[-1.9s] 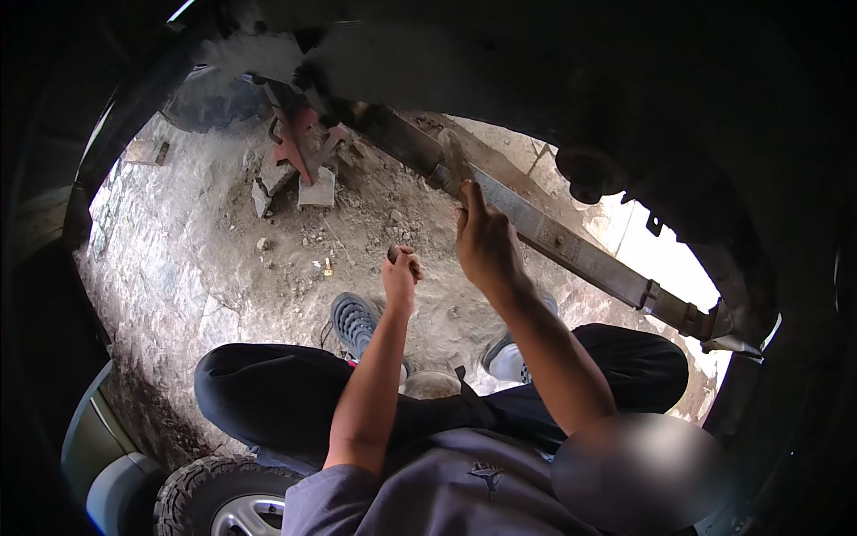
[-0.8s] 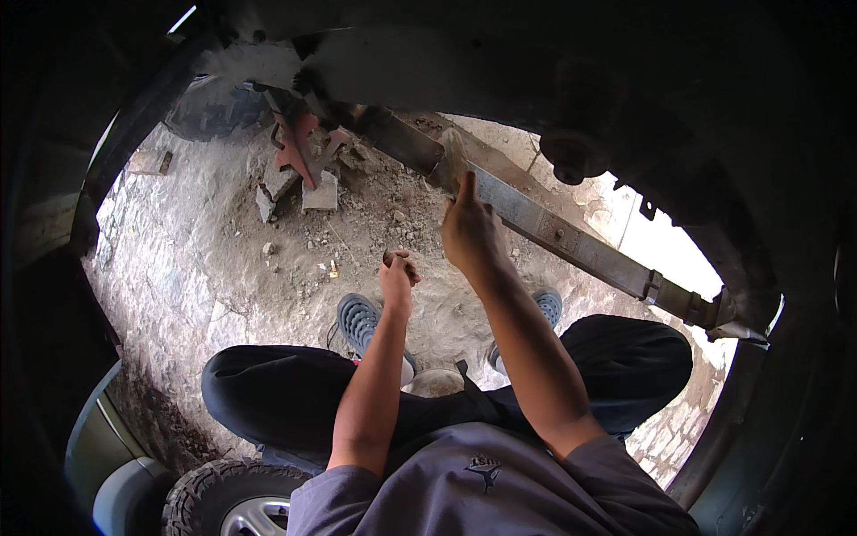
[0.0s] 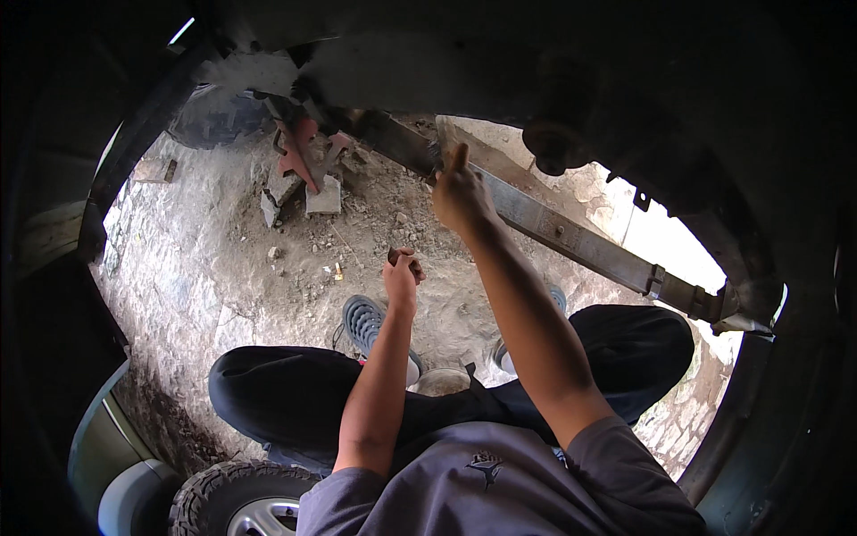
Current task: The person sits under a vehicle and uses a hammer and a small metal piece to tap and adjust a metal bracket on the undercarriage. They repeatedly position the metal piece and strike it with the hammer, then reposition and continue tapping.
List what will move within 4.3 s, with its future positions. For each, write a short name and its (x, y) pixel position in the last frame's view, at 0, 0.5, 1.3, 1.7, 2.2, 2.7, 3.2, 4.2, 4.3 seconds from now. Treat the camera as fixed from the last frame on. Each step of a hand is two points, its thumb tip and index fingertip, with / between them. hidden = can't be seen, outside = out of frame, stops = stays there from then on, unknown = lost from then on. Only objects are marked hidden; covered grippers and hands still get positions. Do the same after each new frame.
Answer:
wooden-handled wire brush: (447, 142) (447, 143) (450, 176) (448, 155) (455, 144) (441, 195) (469, 174) (436, 182) (441, 176)
right hand: (439, 173)/(459, 151) (443, 176)/(465, 149) (445, 222)/(462, 200) (448, 196)/(466, 162) (454, 183)/(468, 143) (441, 236)/(464, 207) (475, 208)/(486, 172) (403, 218)/(415, 227) (404, 210)/(416, 219)

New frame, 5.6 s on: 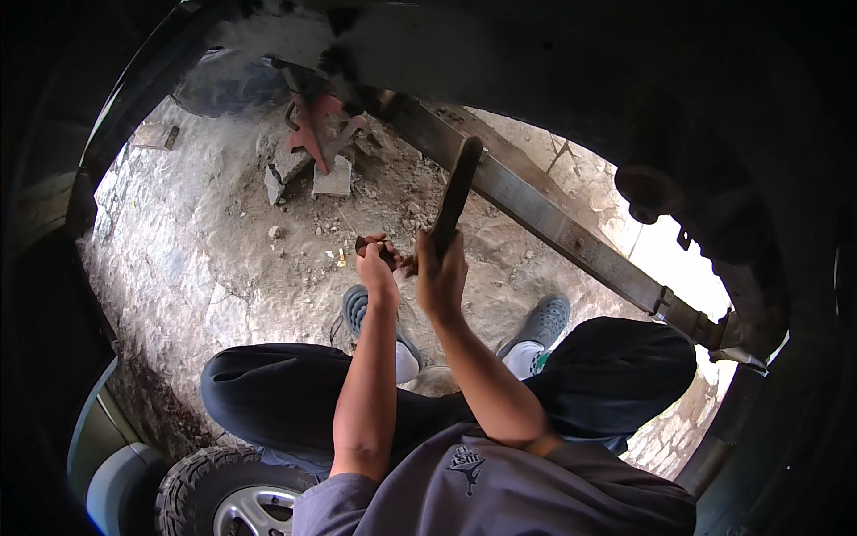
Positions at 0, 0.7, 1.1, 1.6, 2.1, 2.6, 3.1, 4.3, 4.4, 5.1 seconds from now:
wooden-handled wire brush: (455, 198) (467, 159) (465, 152) (448, 169) (459, 178) (444, 184) (446, 201) (490, 174) (494, 194) (491, 188)
right hand: (425, 226)/(432, 233) (433, 178)/(434, 194) (427, 174)/(433, 187) (419, 202)/(428, 214) (422, 206)/(431, 216) (418, 216)/(427, 224) (415, 227)/(427, 233) (493, 198)/(481, 219) (502, 212)/(489, 233) (496, 208)/(483, 224)

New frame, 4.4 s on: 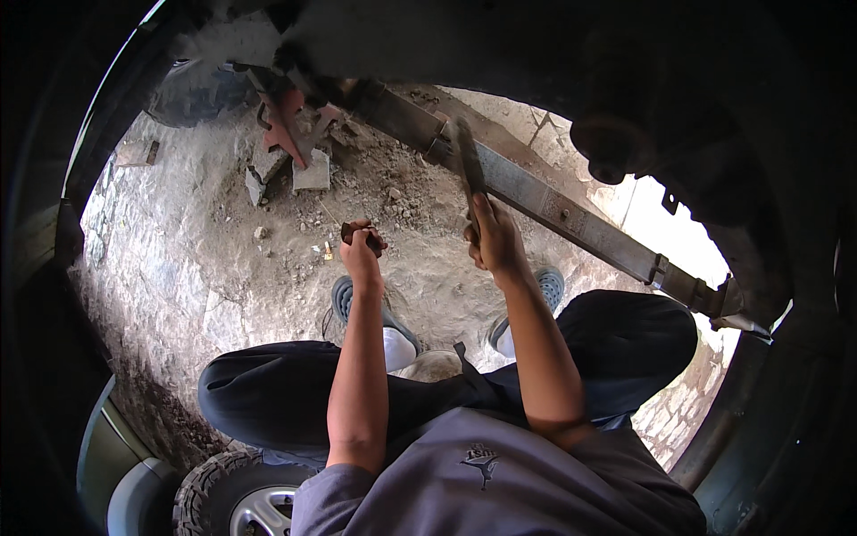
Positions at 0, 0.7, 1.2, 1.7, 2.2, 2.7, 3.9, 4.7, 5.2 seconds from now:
wooden-handled wire brush: (470, 172) (466, 165) (467, 186) (460, 181) (451, 195) (454, 193) (452, 172) (446, 207) (436, 190)
right hand: (479, 189)/(469, 211) (473, 185)/(462, 203) (477, 200)/(459, 224) (469, 189)/(444, 214) (464, 198)/(440, 222) (460, 201)/(437, 222) (458, 173)/(438, 190) (451, 217)/(432, 235) (442, 215)/(427, 239)

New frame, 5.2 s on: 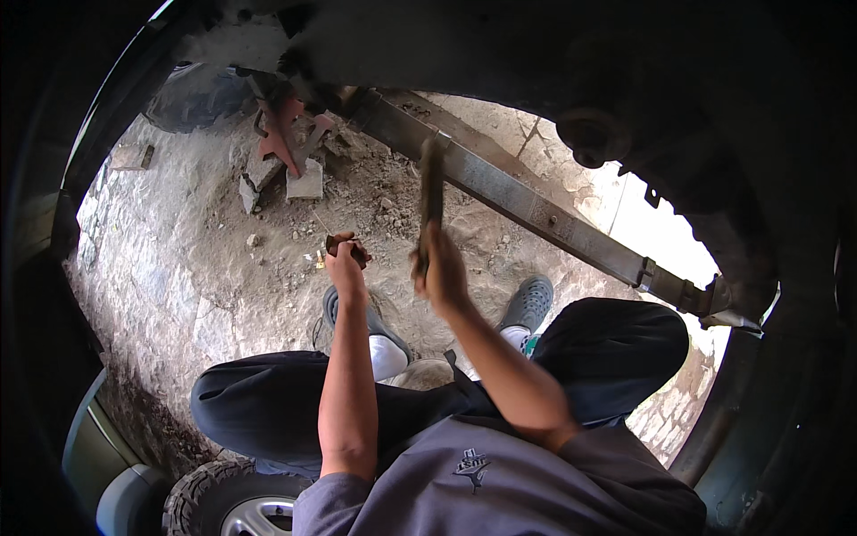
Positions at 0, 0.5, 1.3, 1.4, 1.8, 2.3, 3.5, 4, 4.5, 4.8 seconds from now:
wooden-handled wire brush: (431, 197) (462, 259) hidden hidden hidden hidden (449, 273) stops
folded brown sandpaper piece: (337, 247) (372, 238) (416, 235) (414, 238) (421, 248) (418, 232) (460, 155) (468, 152) (458, 166) (457, 163)
brown sandpaper scrap: hidden hidden hidden hidden hidden (388, 256) hidden (420, 192) (410, 200) (412, 201)
left hand: (351, 241)/(352, 233) (378, 236)/(386, 235) (404, 235)/(404, 225) (402, 238)/(399, 227) (415, 248)/(399, 238) (416, 263)/(409, 237) (440, 248)/(432, 236) (427, 147)/(420, 173) stops
right hand: (437, 222)/(422, 246) (443, 293)/(466, 280) (423, 247)/(426, 230) (423, 246)/(424, 236) (429, 245)/(427, 230) (425, 239)/(439, 225) (458, 155)/(469, 154) (455, 152)/(471, 147) (447, 161)/(460, 159) (444, 164)/(457, 162)

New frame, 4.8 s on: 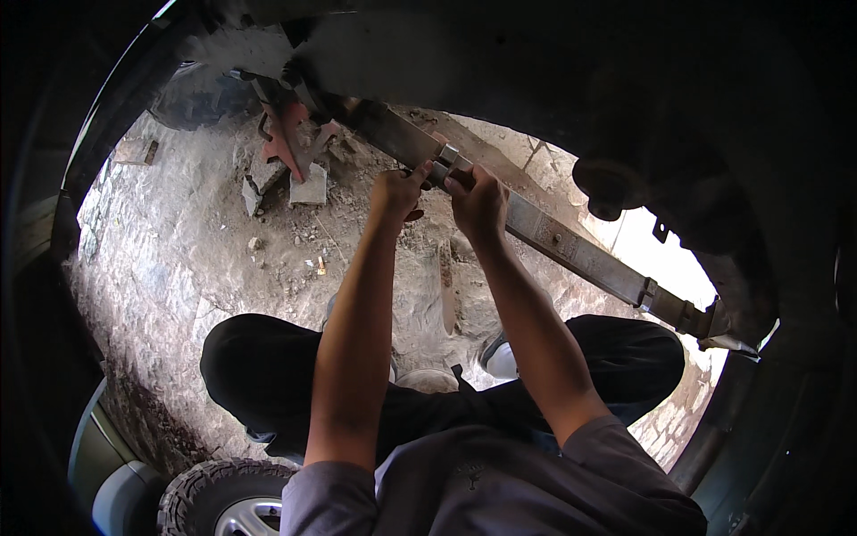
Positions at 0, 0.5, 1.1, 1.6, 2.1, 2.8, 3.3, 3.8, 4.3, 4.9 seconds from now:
folded brown sandpaper piece: (461, 177) (469, 171) (476, 168) (468, 182) (475, 167) (470, 179) (470, 169) (474, 164) (476, 151) (478, 149)
brown sandpaper scrap: (414, 213) (418, 214) (421, 214) (414, 216) (415, 216) (410, 212) (411, 212) (406, 178) (402, 177) (401, 173)
right hand: (448, 178)/(461, 175) (455, 173)/(467, 173) (461, 172)/(473, 171) (459, 179)/(471, 178) (458, 169)/(471, 169) (456, 180)/(467, 180) (458, 167)/(470, 166) (461, 164)/(472, 161) (465, 153)/(476, 151) (465, 154)/(477, 146)

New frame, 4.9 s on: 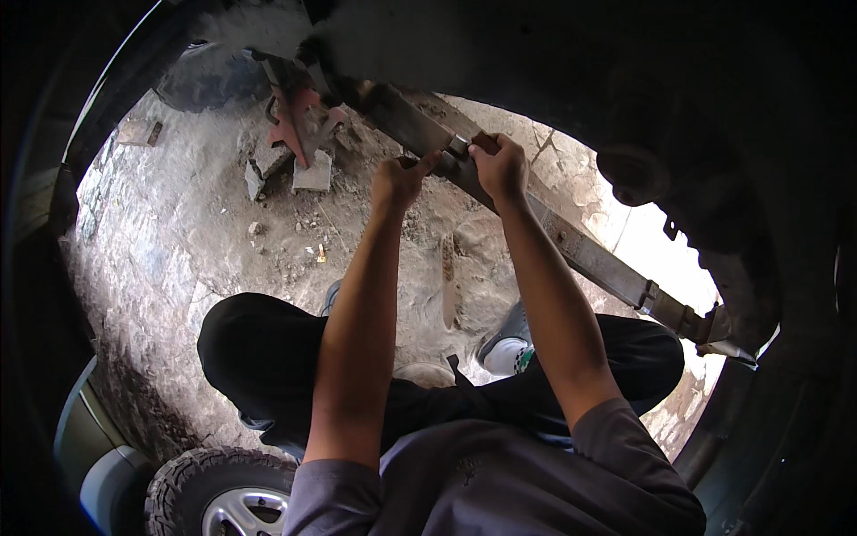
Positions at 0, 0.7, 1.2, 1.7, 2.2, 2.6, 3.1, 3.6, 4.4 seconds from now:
folded brown sandpaper piece: (483, 143) (477, 168) (481, 147) (471, 161) (472, 169) (472, 162) (469, 169) (476, 158) (473, 159)
right hand: (471, 147)/(483, 141) (464, 158)/(476, 153) (465, 150)/(476, 145) (458, 162)/(469, 157) stops

